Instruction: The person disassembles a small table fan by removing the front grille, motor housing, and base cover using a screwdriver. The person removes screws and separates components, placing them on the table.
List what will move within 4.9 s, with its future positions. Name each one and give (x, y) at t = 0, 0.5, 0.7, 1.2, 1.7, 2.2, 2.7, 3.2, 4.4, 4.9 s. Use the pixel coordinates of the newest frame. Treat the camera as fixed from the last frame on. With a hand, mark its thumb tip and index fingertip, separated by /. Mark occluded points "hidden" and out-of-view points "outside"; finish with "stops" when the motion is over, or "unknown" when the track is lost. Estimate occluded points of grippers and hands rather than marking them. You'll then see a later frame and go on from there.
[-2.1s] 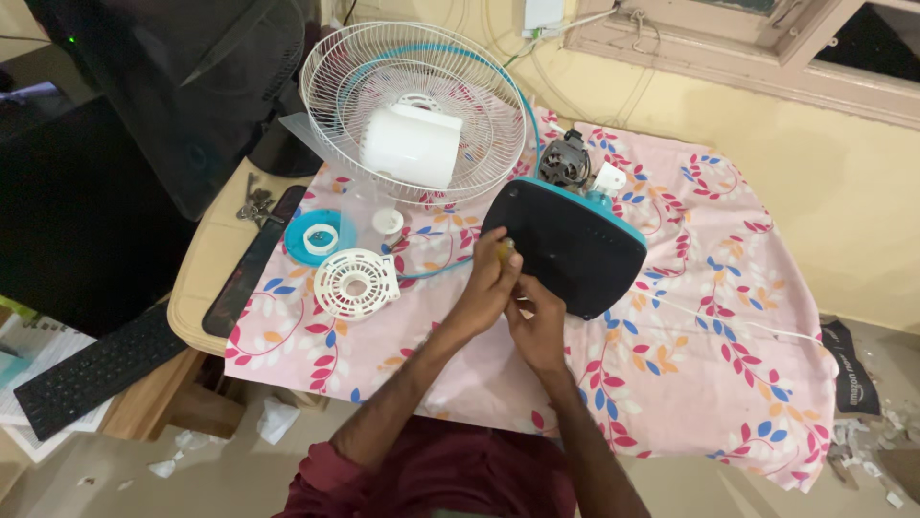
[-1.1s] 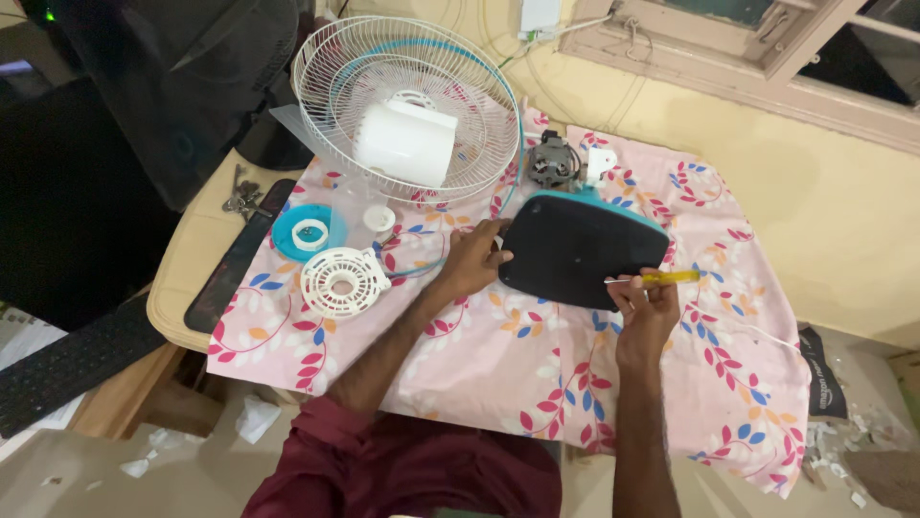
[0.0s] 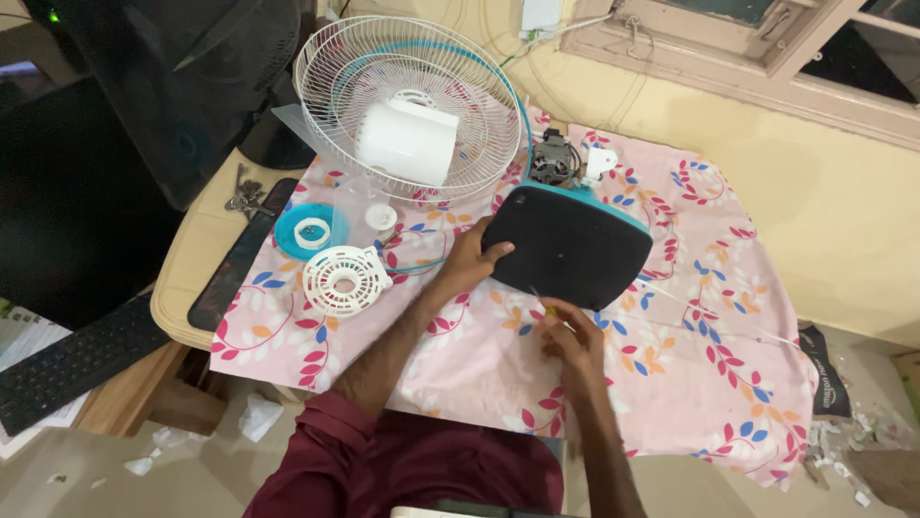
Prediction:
yellow-handled screwdriver: (551, 314) (595, 335) stops
right hand: (552, 322)/(545, 305) (592, 344)/(598, 342) (595, 343)/(603, 340) (600, 338)/(594, 343) (604, 341)/(596, 346) (597, 333)/(600, 339) (587, 335)/(598, 328) (594, 333)/(606, 318) (599, 339)/(615, 325) (589, 333)/(605, 324)

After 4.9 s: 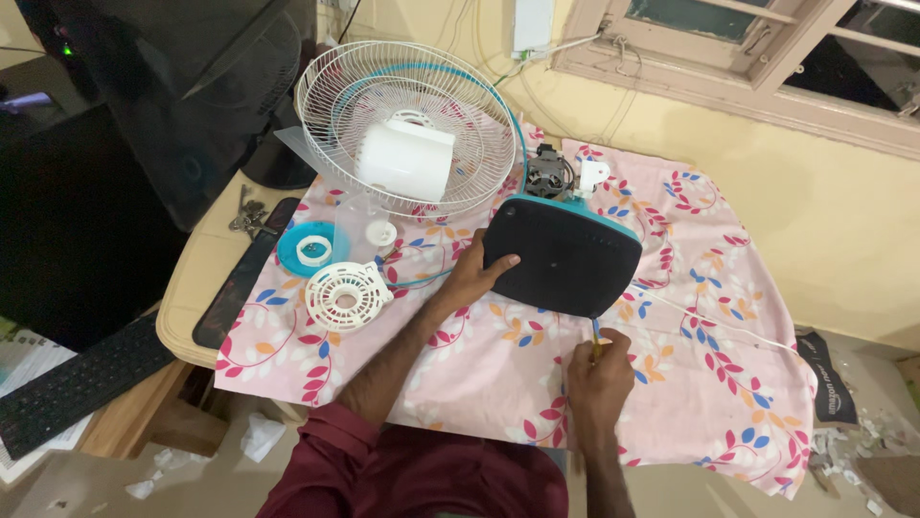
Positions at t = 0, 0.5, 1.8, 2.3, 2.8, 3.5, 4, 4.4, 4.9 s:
yellow-handled screwdriver: (598, 342) (602, 345) (603, 346) (602, 346) (504, 304) (492, 307) stops
left hand: (516, 259)/(497, 231) (517, 258)/(497, 232) (486, 284)/(484, 248) (479, 272)/(480, 243) (482, 253)/(479, 237) (482, 272)/(483, 282) (483, 262)/(489, 271) (487, 251)/(493, 256) (499, 254)/(492, 268)
right hand: (587, 343)/(603, 334) (597, 348)/(601, 334) (595, 344)/(603, 335) (596, 347)/(605, 331) (506, 313)/(508, 309) (494, 315)/(491, 318) stops

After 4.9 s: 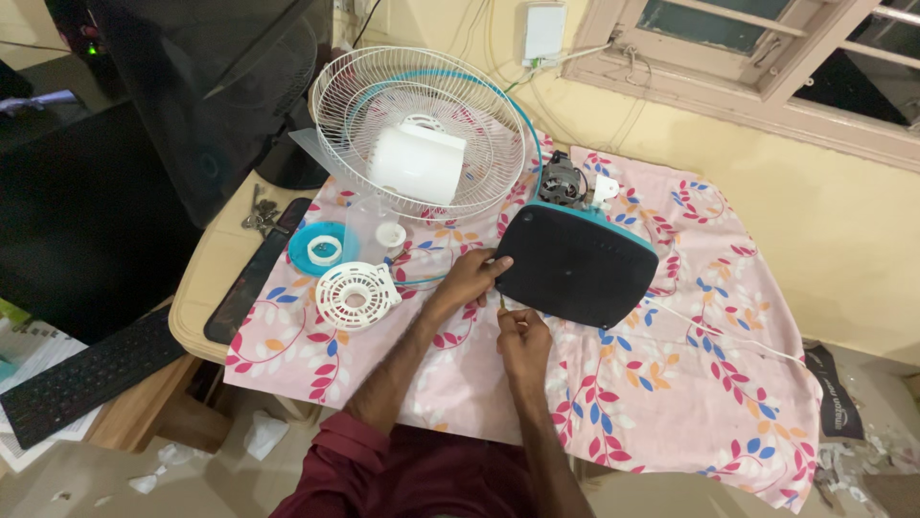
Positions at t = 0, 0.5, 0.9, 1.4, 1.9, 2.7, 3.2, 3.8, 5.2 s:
black and teal fan base with motor: (576, 265) (574, 265) (577, 265) (574, 266) (574, 266) (572, 265) (588, 254) stops
yellow-handled screwdriver: (506, 309) (507, 309) (512, 313) (507, 308) (510, 307) (561, 295) (592, 270) (551, 257) (552, 250)
left hand: (510, 258)/(502, 272) (511, 259)/(501, 277) (512, 260)/(505, 274) (511, 260)/(501, 276) (510, 259)/(506, 269) (525, 259)/(507, 231) (536, 267)/(522, 234) (540, 264)/(526, 215) (541, 248)/(534, 196)
right hand: (505, 314)/(503, 321) (504, 309)/(505, 320) (507, 316)/(513, 308) (501, 309)/(518, 299) (507, 302)/(519, 296) (557, 301)/(558, 295) (589, 277)/(587, 270) (550, 268)/(556, 260) (558, 250)/(549, 261)

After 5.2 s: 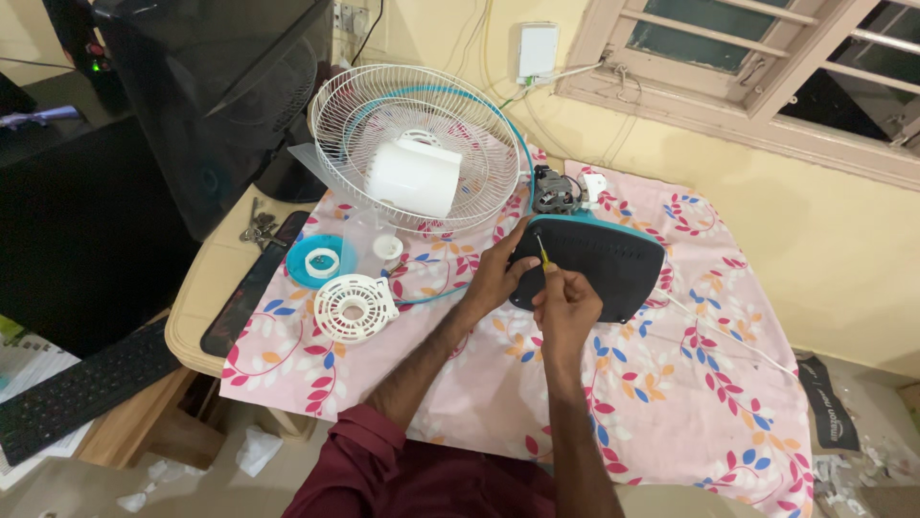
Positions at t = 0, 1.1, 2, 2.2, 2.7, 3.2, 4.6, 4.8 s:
yellow-handled screwdriver: (546, 265) (554, 268) (554, 261) (554, 254) (555, 262) (547, 266) (561, 293) (558, 296)
left hand: (535, 262)/(528, 212) (533, 260)/(525, 213) (531, 248)/(533, 224) (528, 243)/(532, 228) (533, 241)/(541, 217) (532, 236)/(539, 220) (546, 237)/(543, 223) (551, 235)/(534, 227)
right hand: (552, 265)/(544, 275) (548, 258)/(558, 253) (556, 265)/(566, 261) (554, 271)/(553, 263) (549, 264)/(563, 251) (532, 270)/(537, 251) (564, 292)/(569, 287) (558, 294)/(564, 290)

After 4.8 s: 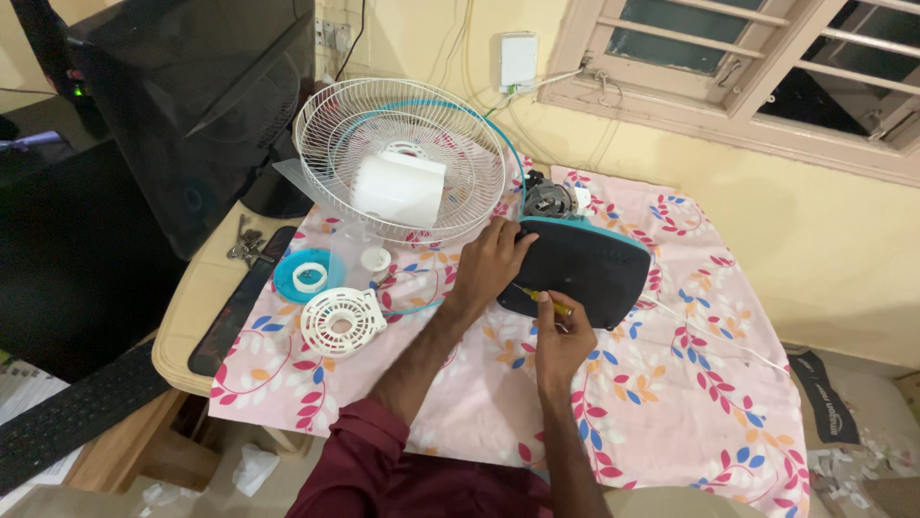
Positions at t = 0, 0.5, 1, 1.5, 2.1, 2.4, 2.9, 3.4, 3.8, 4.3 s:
small black rubber foot with screw: (526, 235) (527, 233) (525, 231) (525, 228) (487, 249) (470, 259) (452, 269) (434, 279) (419, 288) (419, 288)
left hand: (534, 239)/(517, 231) (531, 240)/(528, 225) (531, 230)/(512, 232) (525, 218)/(509, 235) (497, 247)/(498, 254) (469, 258)/(475, 251) (432, 283)/(429, 285) (424, 269)/(426, 272) (479, 282)/(491, 275) (495, 308)/(506, 300)

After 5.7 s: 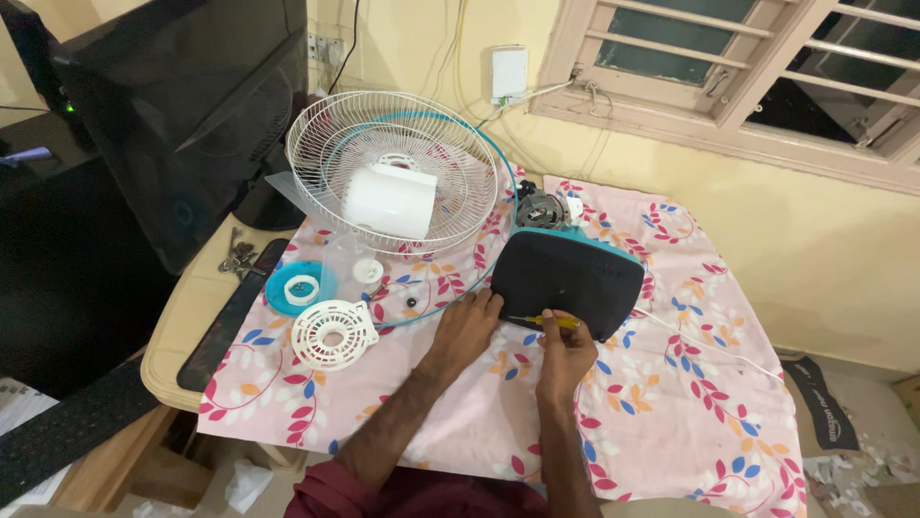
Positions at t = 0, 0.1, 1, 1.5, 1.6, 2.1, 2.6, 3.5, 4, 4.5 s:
yellow-handled screwdriver: (545, 321) (545, 321) (536, 320) (515, 341) stops
right hand: (547, 313)/(551, 311) (546, 313)/(550, 312) (534, 317)/(539, 311) (513, 348)/(524, 345) (509, 352)/(519, 350) (509, 353)/(517, 351) (510, 349)/(515, 350) (509, 347)/(516, 347) (500, 348)/(504, 333) (510, 341)/(522, 317)

